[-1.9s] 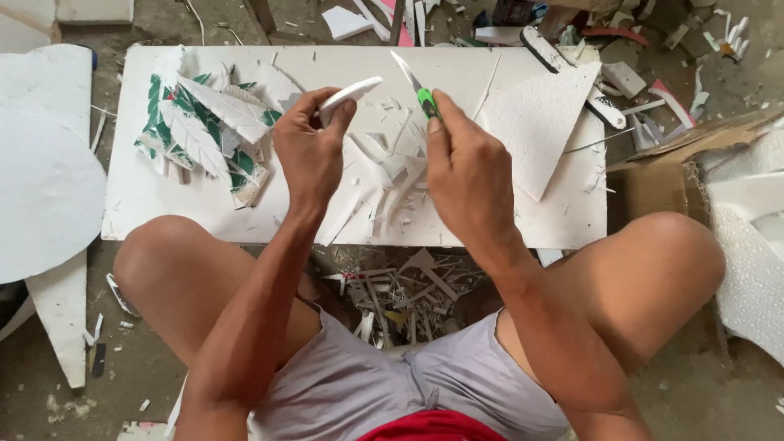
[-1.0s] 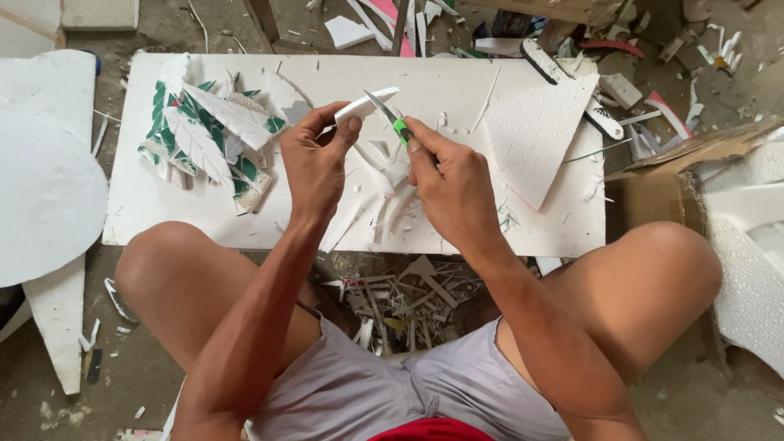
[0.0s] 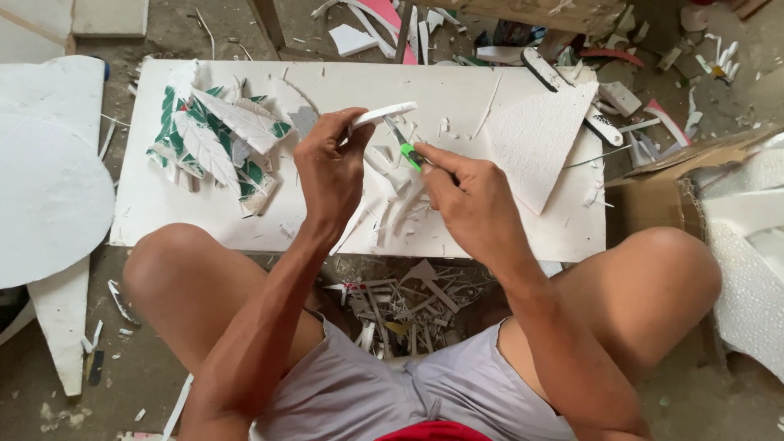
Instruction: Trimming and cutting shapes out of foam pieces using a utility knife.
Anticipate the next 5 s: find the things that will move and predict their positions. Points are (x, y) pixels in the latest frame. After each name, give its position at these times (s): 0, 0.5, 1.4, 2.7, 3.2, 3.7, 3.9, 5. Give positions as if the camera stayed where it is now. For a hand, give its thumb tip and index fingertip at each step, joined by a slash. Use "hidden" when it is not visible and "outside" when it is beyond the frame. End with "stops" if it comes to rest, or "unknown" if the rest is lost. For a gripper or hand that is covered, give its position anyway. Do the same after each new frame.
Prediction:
green utility knife: (409, 153) (402, 127) (441, 109) (387, 152) (381, 143) (457, 107) (502, 89) (443, 116)
small white foam leaf: (383, 114) (374, 102) (370, 107) (367, 103) (376, 105) (354, 97) (357, 96) (421, 152)
left hand: (369, 128)/(368, 110) (368, 118)/(363, 101) (365, 121)/(353, 107) (348, 122)/(344, 108) (361, 128)/(359, 112) (351, 125)/(336, 120) (353, 129)/(334, 94) (412, 162)/(409, 152)
right hand: (434, 177)/(411, 152) (417, 164)/(408, 123) (455, 143)/(454, 105) (409, 171)/(391, 146) (399, 178)/(383, 140) (454, 137)/(473, 97) (478, 115)/(487, 97) (421, 136)/(424, 137)

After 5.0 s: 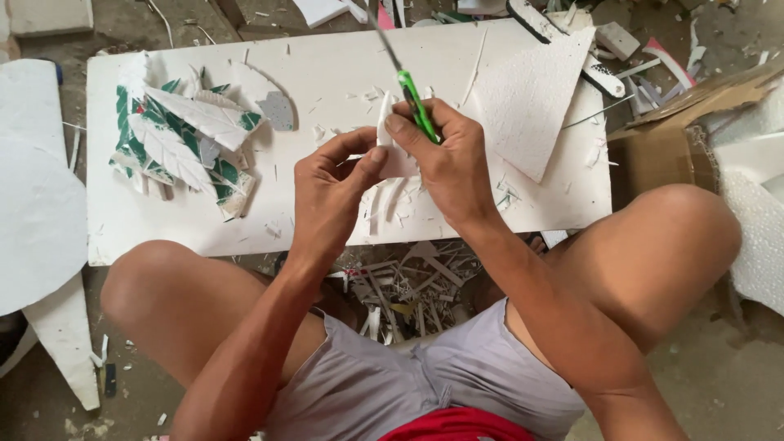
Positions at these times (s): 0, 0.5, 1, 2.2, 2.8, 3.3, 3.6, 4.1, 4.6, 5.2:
green utility knife: (410, 93) (372, 132) (361, 126) (361, 132) (381, 115) (378, 121) (385, 111) (354, 136) (348, 144) (351, 137)
small white foam leaf: (391, 137) (345, 120) (341, 115) (336, 120) (322, 113) (332, 135) (342, 122) (324, 106) (312, 104) (307, 100)
left hand: (382, 150)/(379, 137) (332, 128)/(331, 113) (331, 119)/(328, 107) (324, 122)/(320, 101) (311, 116)/(305, 93) (330, 123)/(328, 123) (325, 120)/(340, 119) (316, 118)/(319, 111) (310, 114)/(311, 108) (304, 111)/(304, 105)
right hand: (388, 119)/(393, 119) (381, 159)/(379, 117) (374, 151)/(362, 116) (373, 151)/(362, 123) (387, 135)/(387, 98) (357, 156)/(378, 114) (363, 142)/(386, 105) (360, 154)/(355, 122) (358, 160)/(351, 132) (367, 161)/(355, 127)

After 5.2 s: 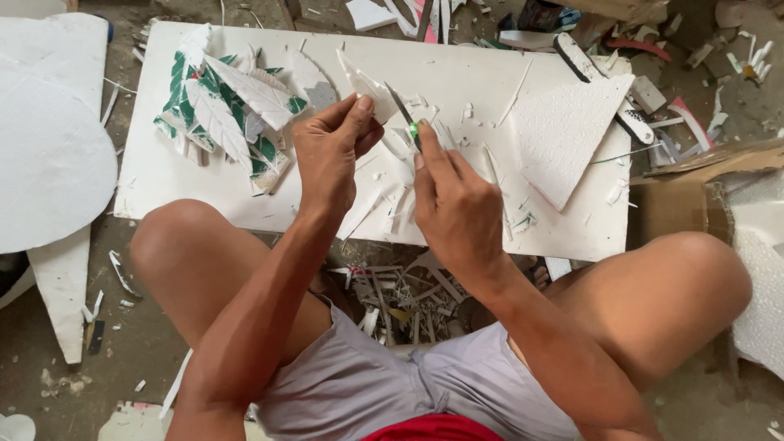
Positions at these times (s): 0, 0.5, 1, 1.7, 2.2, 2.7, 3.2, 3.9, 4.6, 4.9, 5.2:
green utility knife: (414, 131) (392, 126) (418, 136) (408, 137) (419, 148) (411, 126) (402, 141) (449, 112) (444, 111) (411, 125) (407, 126)
small white foam leaf: (369, 91) (373, 92) (370, 90) (363, 90) (353, 84) (361, 88) (359, 88) (397, 105) (389, 87) (374, 84) (377, 83)
left hand: (365, 100)/(363, 95) (372, 103)/(367, 98) (364, 103)/(360, 97) (360, 100)/(358, 97) (342, 95)/(346, 93) (360, 96)/(359, 95) (357, 95)/(354, 94) (385, 109)/(385, 101) (391, 115)/(385, 108) (385, 113)/(377, 110) (386, 112)/(378, 110)
right hand: (424, 157)/(419, 122) (407, 159)/(396, 122) (433, 167)/(429, 133) (419, 157)/(410, 131) (431, 177)/(429, 142) (424, 147)/(415, 117) (416, 162)/(408, 132) (432, 133)/(456, 103) (448, 136)/(453, 103) (420, 157)/(416, 117) (416, 162)/(412, 119)

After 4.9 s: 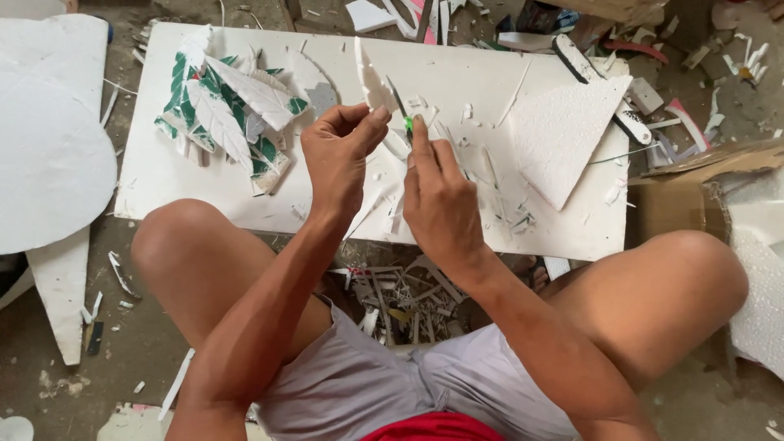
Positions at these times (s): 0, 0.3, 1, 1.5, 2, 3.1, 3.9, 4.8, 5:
green utility knife: (409, 124) (405, 125) (402, 136) (407, 126) (396, 134) (400, 126) (428, 143) (409, 126) (408, 128)
small white foam leaf: (372, 83) (375, 82) (366, 80) (381, 86) (383, 81) (390, 83) (377, 75) (387, 97) (387, 98)
left hand: (383, 112)/(375, 109) (384, 111)/(376, 109) (377, 108)/(366, 108) (373, 111)/(369, 96) (370, 104)/(366, 102) (366, 98)/(362, 93) (357, 94)/(346, 83) (374, 119)/(377, 99) (372, 118)/(378, 99)
right hand: (418, 156)/(414, 115) (414, 161)/(410, 118) (408, 177)/(403, 131) (414, 152)/(407, 117) (411, 163)/(395, 131) (413, 151)/(402, 119) (434, 163)/(434, 131) (419, 149)/(413, 121) (417, 149)/(411, 123)

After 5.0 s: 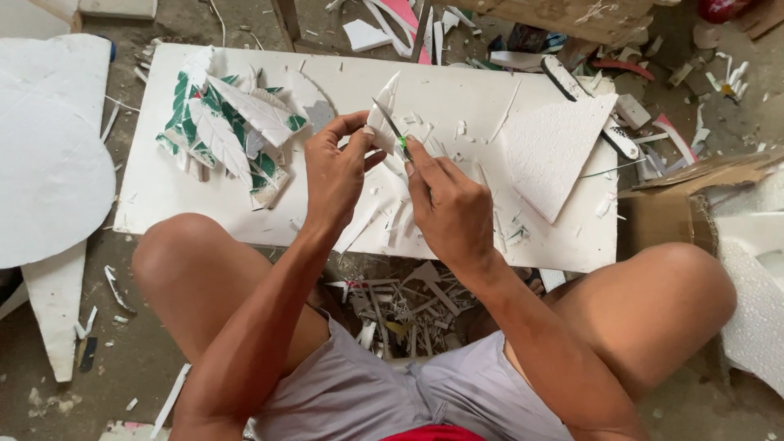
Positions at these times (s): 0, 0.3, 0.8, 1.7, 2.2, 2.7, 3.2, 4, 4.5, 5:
green utility knife: (403, 143) (402, 148) (402, 163) (392, 136) (396, 146) (439, 123) (436, 129) (449, 144) (696, 123) (615, 125)
small white foam leaf: (383, 115) (384, 115) (372, 107) (381, 103) (371, 105) (404, 124) (407, 136) (422, 138) (252, 93) (252, 93)
left hand: (369, 133)/(374, 116) (370, 131)/(375, 115) (359, 124)/(364, 109) (372, 122)/(371, 109) (357, 121)/(359, 108) (394, 146)/(396, 134) (338, 95)/(355, 105) (419, 150)/(411, 141) (156, 105)/(115, 88) (53, 324)/(120, 273)
right hand: (412, 164)/(406, 138) (412, 165)/(407, 142) (412, 181)/(404, 157) (409, 172)/(392, 135) (409, 188)/(394, 147) (416, 151)/(442, 120) (417, 161)/(437, 130) (437, 161)/(451, 148) (680, 122)/(639, 142) (589, 137)/(602, 142)

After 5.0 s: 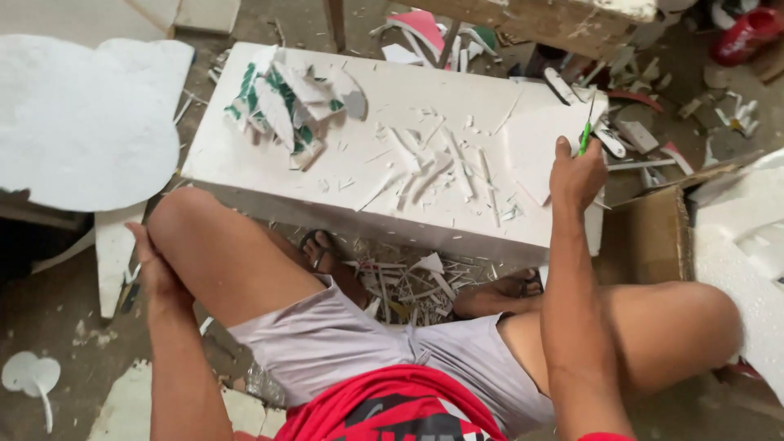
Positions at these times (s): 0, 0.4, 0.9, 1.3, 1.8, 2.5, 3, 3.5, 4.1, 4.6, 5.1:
green utility knife: (586, 132) (585, 133) (594, 131) (584, 128) (601, 124) (580, 140) (691, 119) (721, 125) (561, 127) (553, 131) (557, 132)
red and white foam sheet: (541, 147) (541, 147) (541, 147) (541, 147) (541, 147) (535, 133) (624, 93) (667, 87) (500, 78) (428, 103) (470, 122)
white foam leaf with gray patch: (349, 94) (349, 94) (327, 83) (314, 77) (353, 66) (330, 115) stops
bunch of white foam scraps: (423, 169) (423, 169) (423, 169) (423, 169) (423, 169) (423, 169) (484, 158) (518, 218) hidden hidden hidden
left hand: (124, 231)/(174, 210) (176, 210)/(187, 194) (344, 96)/(333, 84) (355, 100)/(331, 88) (337, 83)/(326, 64) (365, 159)/(347, 128) (493, 155)/(475, 120) (497, 218)/(507, 201) (406, 148)/(417, 147) (409, 128)/(404, 116) (444, 149)/(445, 143)
right hand: (564, 141)/(576, 147) (562, 139)/(578, 143) (571, 135)/(584, 134) (563, 129)/(575, 128) (580, 125)/(589, 126) (547, 140)/(557, 154) (641, 106)/(650, 121) (686, 107)/(682, 122) (508, 110)/(531, 114) (522, 127)/(532, 114) (521, 126)/(524, 145)

